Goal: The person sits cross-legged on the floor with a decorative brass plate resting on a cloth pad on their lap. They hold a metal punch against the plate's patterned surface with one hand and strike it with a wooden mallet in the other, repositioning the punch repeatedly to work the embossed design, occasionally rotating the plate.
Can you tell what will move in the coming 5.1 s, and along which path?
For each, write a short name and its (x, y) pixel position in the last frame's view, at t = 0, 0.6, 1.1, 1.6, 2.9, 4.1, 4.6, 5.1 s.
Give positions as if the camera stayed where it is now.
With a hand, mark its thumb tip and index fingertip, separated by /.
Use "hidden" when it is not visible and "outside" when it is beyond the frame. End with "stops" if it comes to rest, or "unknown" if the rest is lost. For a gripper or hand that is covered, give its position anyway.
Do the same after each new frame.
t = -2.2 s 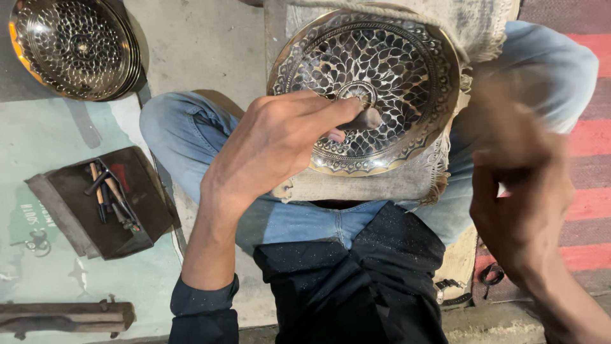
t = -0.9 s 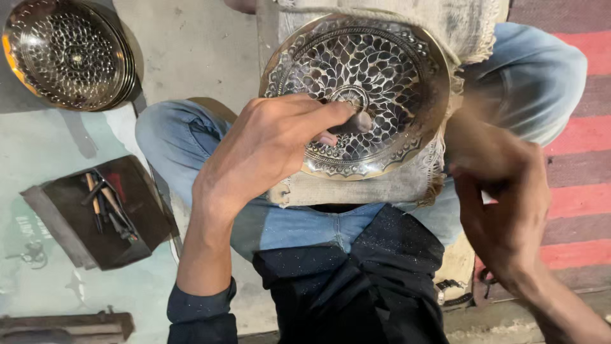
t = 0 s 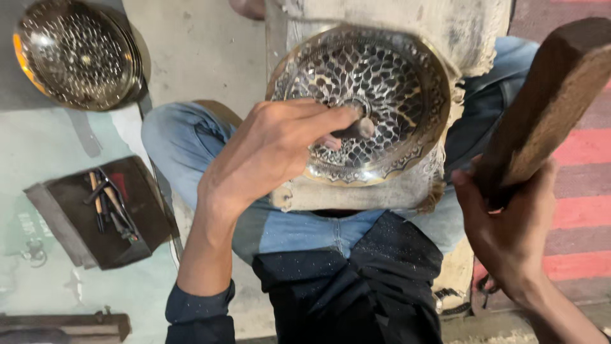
wooden mallet: (539, 113) (443, 142) (471, 152) (511, 144) (421, 148) (524, 133) (500, 161) (550, 124)
metal punch: (356, 128) (349, 129) (360, 129) (360, 126) (351, 127) (351, 131) (348, 133) (333, 108)
left hand: (306, 130)/(350, 111) (306, 130)/(346, 115) (322, 124)/(356, 116) (320, 123)/(356, 113) (310, 126)/(348, 117) (308, 121)/(346, 117) (302, 125)/(344, 117) (308, 114)/(346, 97)
right hand: (462, 176)/(510, 157) (467, 176)/(493, 143) (454, 189)/(494, 153) (465, 173)/(489, 148) (448, 180)/(462, 153) (461, 170)/(509, 151) (448, 169)/(478, 149) (447, 178)/(482, 158)

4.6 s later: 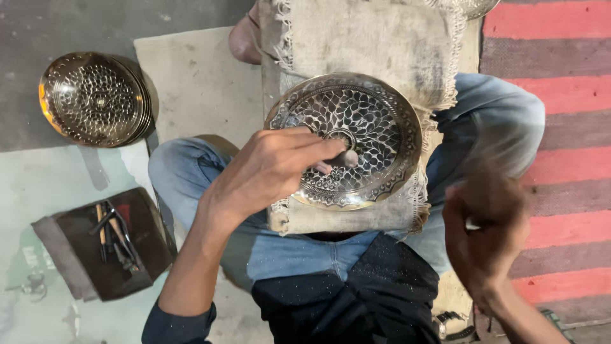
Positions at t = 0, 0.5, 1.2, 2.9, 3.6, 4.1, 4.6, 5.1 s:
wooden mallet: (492, 182) (535, 145) (430, 81) (457, 99) (476, 130) (474, 60) (500, 68) (554, 92)
metal punch: (343, 159) (327, 136) (258, 71) hidden outside (278, 108) (243, 117) (244, 118)
patterned brass plate: (344, 140) (344, 140) (344, 140) (318, 143) (326, 153) (332, 148) stops
thin beige cord: (346, 74) (346, 74) (346, 74) (346, 74) (346, 74) (340, 105) (332, 123) (337, 121)
left hand: (299, 152)/(338, 144) (304, 142)/(338, 126) (252, 90)/(249, 62) unknown
right hand: (442, 190)/(469, 170) (442, 199)/(475, 179) (408, 117)/(445, 103) (388, 155)/(402, 136) (391, 160)/(414, 153) (397, 129)/(413, 115) (398, 130)/(427, 116) (449, 131)/(479, 122)

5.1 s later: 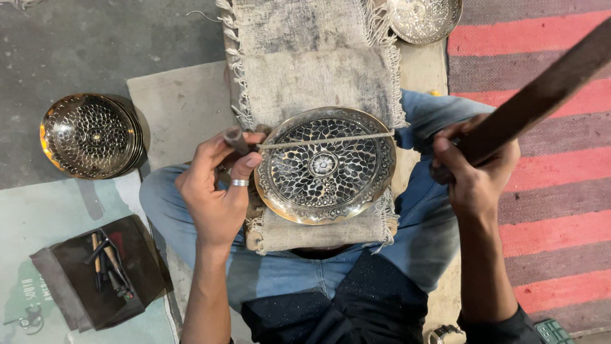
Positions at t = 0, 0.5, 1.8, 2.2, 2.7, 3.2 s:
wooden mallet: (535, 100) (538, 128) (460, 199) (426, 212) (408, 220) (466, 211)
metal punch: (238, 142) (212, 150) (343, 187) (341, 183) (338, 184) (335, 185)
thin beige cord: (327, 140) (329, 128) stops
left hand: (259, 152)/(239, 134) (236, 153)/(214, 137) (300, 180)/(340, 178) (300, 176)/(336, 178) (298, 173)/(333, 174) (285, 171)/(326, 180)
right hand: (439, 143)/(467, 133) (460, 145)/(485, 146) (418, 240)/(436, 238) (411, 246)/(438, 235) (410, 252)/(432, 240) (411, 251)/(429, 244)

